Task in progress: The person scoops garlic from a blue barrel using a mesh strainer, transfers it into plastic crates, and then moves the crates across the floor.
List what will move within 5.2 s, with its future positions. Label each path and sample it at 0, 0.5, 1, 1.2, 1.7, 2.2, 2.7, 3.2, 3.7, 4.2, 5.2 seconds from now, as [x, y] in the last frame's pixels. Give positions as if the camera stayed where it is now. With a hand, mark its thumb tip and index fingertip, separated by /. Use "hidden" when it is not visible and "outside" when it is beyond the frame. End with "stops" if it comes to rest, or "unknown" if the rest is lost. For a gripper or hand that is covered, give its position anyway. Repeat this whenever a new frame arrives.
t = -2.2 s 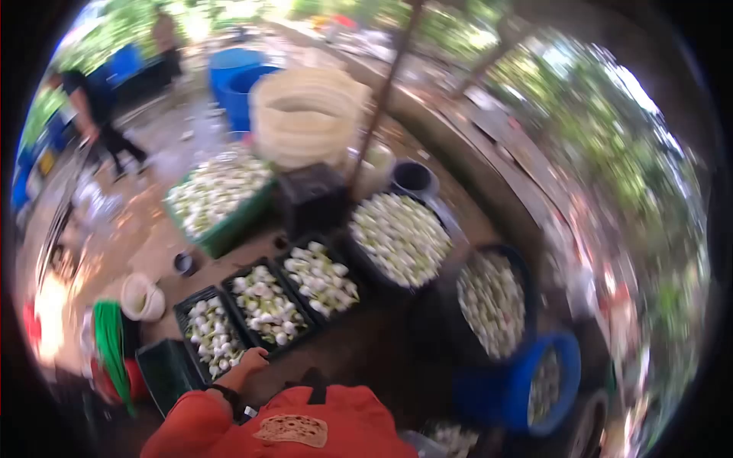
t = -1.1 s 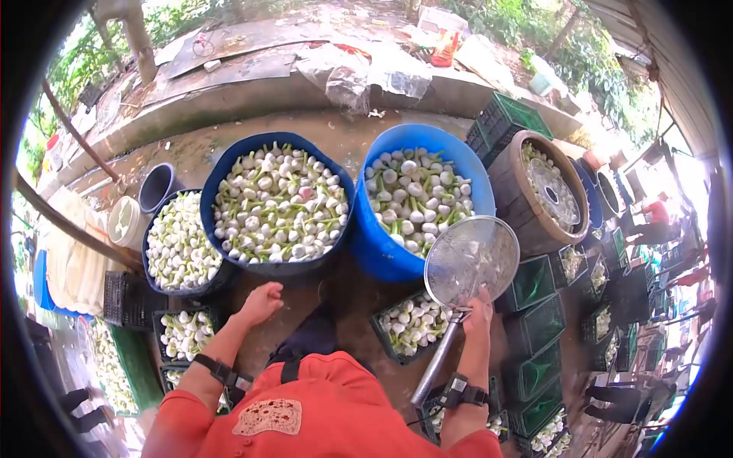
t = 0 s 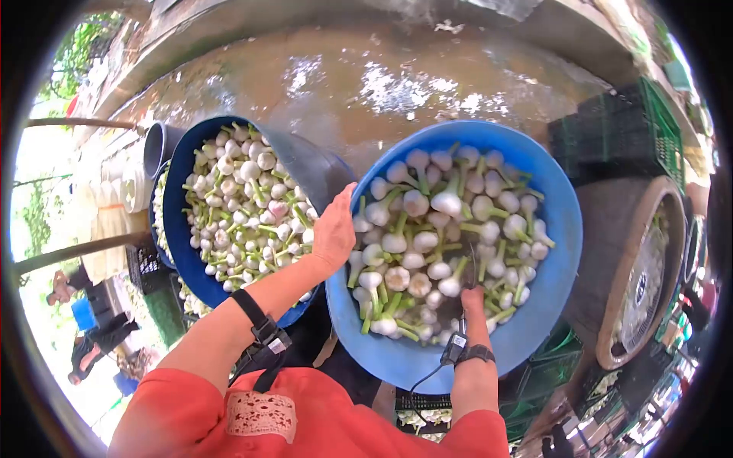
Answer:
metal mesh strainer: [470, 273] [468, 275] [461, 274] [455, 274] [457, 281] [456, 281] [467, 317] [433, 356] [216, 332] [164, 358] [199, 376]
scoopful of garlic bulbs: hidden hidden hidden hidden hidden [437, 269] [458, 302] [412, 354] [165, 373] [152, 380] [203, 405]
left hand: [347, 210]/[352, 185] [349, 211]/[354, 183] [351, 209]/[357, 182] [353, 215]/[363, 186] [387, 267]/[400, 223] [399, 283]/[413, 235] [413, 336]/[456, 272] [368, 389]/[417, 341] [190, 385]/[157, 336] [164, 393]/[149, 376] [212, 413]/[220, 412]
right hand: [463, 288]/[467, 278] [454, 307]/[454, 292] [443, 297]/[443, 290] [442, 296]/[441, 290] [440, 307]/[441, 304] [444, 313]/[450, 301] [448, 369]/[470, 337] [416, 411]/[446, 373] [244, 387]/[246, 344] [171, 370]/[168, 354] [199, 379]/[198, 370]

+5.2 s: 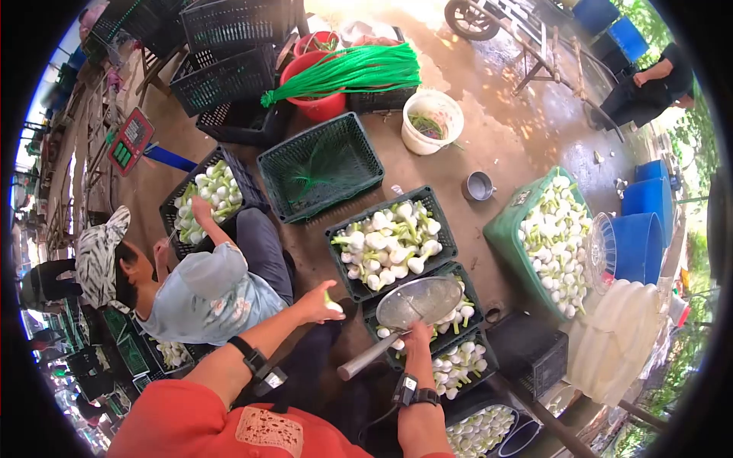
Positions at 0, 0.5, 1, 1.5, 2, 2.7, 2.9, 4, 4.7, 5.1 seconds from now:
metal mesh strainer: [419, 302] [423, 371] outside outside outside outside outside outside outside outside
single garlic bulb: [332, 306] [391, 257] hidden hidden hidden hidden hidden hidden hidden hidden
left hand: [343, 318]/[336, 284] [401, 276]/[382, 238] [338, 362]/[341, 342] outside outside outside outside outside outside outside
right hand: [409, 325]/[424, 313] [406, 402]/[421, 387] outside outside outside outside outside outside outside outside

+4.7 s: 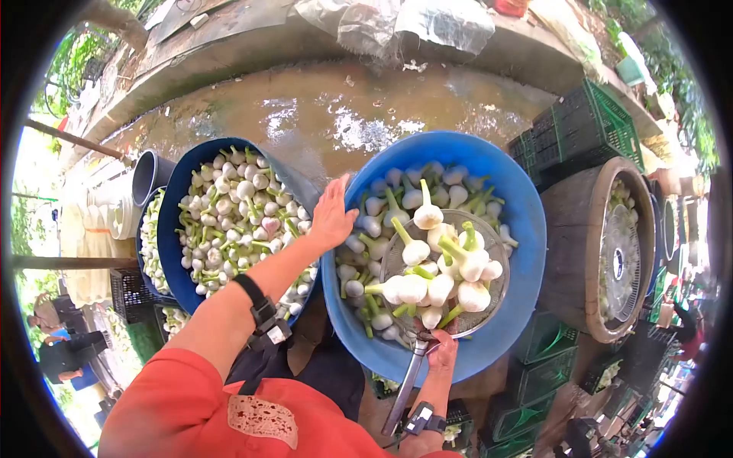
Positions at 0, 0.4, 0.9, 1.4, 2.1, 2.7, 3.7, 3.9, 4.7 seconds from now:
metal mesh strainer: [447, 277] [380, 296] [177, 369] [158, 408] [168, 407] [184, 408] [174, 376] [172, 373] [166, 349]
scoopful of garlic bulbs: [440, 268] [385, 280] [181, 368] [162, 408] [176, 407] [188, 412] [179, 386] [178, 387] hidden
scrap of garlic skin: hidden hidden hidden [153, 427] [181, 454] [201, 455] [192, 444] [189, 443] outside
left hand: [351, 209]/[346, 179] [278, 289]/[258, 241] [149, 374]/[143, 364] [151, 426]/[150, 425] [181, 455]/[182, 454] [202, 457]/[202, 456] [193, 446]/[193, 446] [189, 445]/[190, 444] outside
right hand: [433, 332]/[447, 305] [380, 369]/[395, 329] [201, 410]/[194, 378] [155, 410]/[158, 401] [169, 406]/[169, 400] [184, 410]/[184, 402] [175, 382]/[174, 369] [174, 381]/[173, 368] [172, 351]/[173, 349]

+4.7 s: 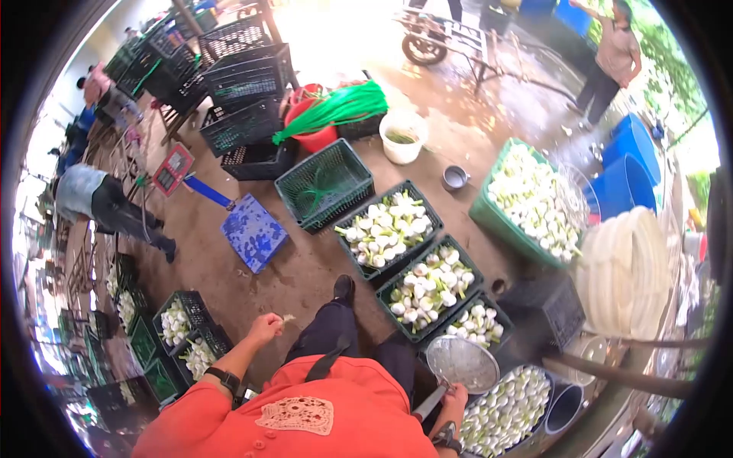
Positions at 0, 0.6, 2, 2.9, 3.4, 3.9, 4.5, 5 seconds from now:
metal mesh strainer: [462, 364] [406, 423] outside outside outside outside outside outside
left hand: [281, 324]/[283, 324] [254, 307]/[258, 304] outside outside outside outside outside outside
right hand: [448, 385]/[449, 381] [386, 430]/[384, 430] outside outside outside outside outside outside

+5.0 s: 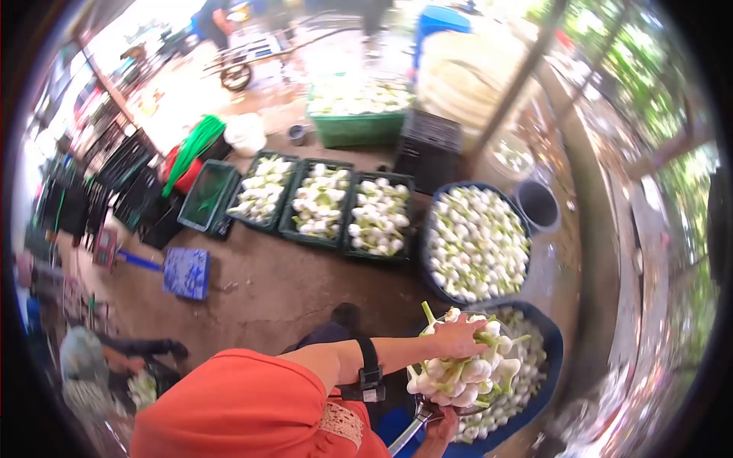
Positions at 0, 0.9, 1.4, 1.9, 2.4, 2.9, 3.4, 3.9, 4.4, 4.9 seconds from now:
metal mesh strainer: [460, 372] [205, 177] [212, 186] [266, 179] [472, 345] [473, 408] [469, 396] [468, 396] [480, 400] [496, 418]
scoopful of garlic bulbs: [463, 361] [243, 201] [208, 197] stops
scoopful of garlic bulbs: hidden hidden hidden hidden hidden hidden hidden [475, 380] [489, 388] [508, 414]
left hand: [486, 352]/[484, 321] [187, 155]/[187, 162] [172, 208]/[172, 216] [190, 204]/[194, 204] [288, 226]/[292, 225] [493, 348]/[490, 332] [491, 338]/[490, 311] [482, 366]/[474, 344] [496, 379]/[489, 360] [516, 412]/[522, 393]
right hand: [443, 409]/[454, 392] [212, 187]/[212, 186] [215, 187]/[220, 186] [269, 192]/[276, 192] [444, 371]/[458, 369] [460, 425]/[473, 420] [452, 399]/[457, 397] [453, 402]/[457, 399] [464, 415]/[469, 409] [466, 438]/[480, 432]

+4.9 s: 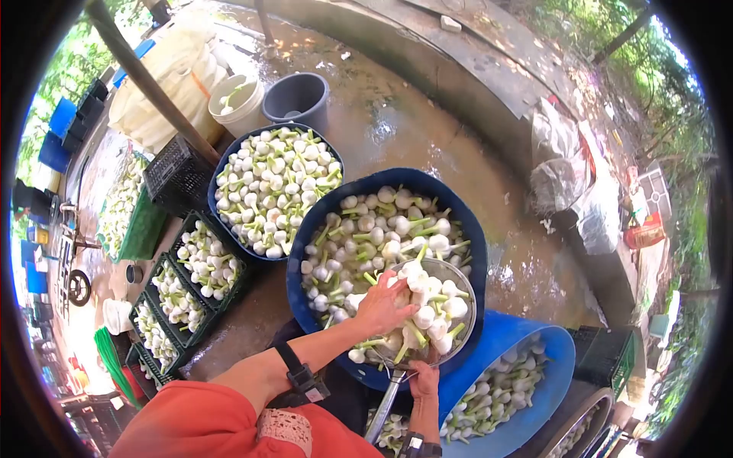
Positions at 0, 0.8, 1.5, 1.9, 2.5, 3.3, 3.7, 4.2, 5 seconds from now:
metal mesh strainer: [426, 314] [260, 304] [117, 367] [127, 372] [143, 360] [153, 335] [163, 334] [158, 331] [153, 324]
scoopful of garlic bulbs: [424, 307] [231, 309] [107, 371] [125, 384] hidden hidden hidden hidden hidden
single garlic bulb: hidden hidden hidden hidden hidden [167, 362] [167, 362] [150, 373] [149, 360]
left hand: [416, 309]/[406, 279] [206, 325]/[193, 300] [99, 378]/[101, 380] [123, 413]/[129, 419] [137, 412]/[140, 412] [142, 376]/[143, 376] [165, 361]/[164, 361] [148, 371]/[146, 373] [150, 368]/[146, 364]
right hand: [413, 364]/[428, 339] [286, 362]/[296, 328] [125, 369]/[125, 369] [129, 376]/[130, 371] [144, 365]/[150, 363] [154, 350]/[161, 347] [161, 352]/[169, 350] [158, 348]/[164, 349] [155, 343]/[160, 342]

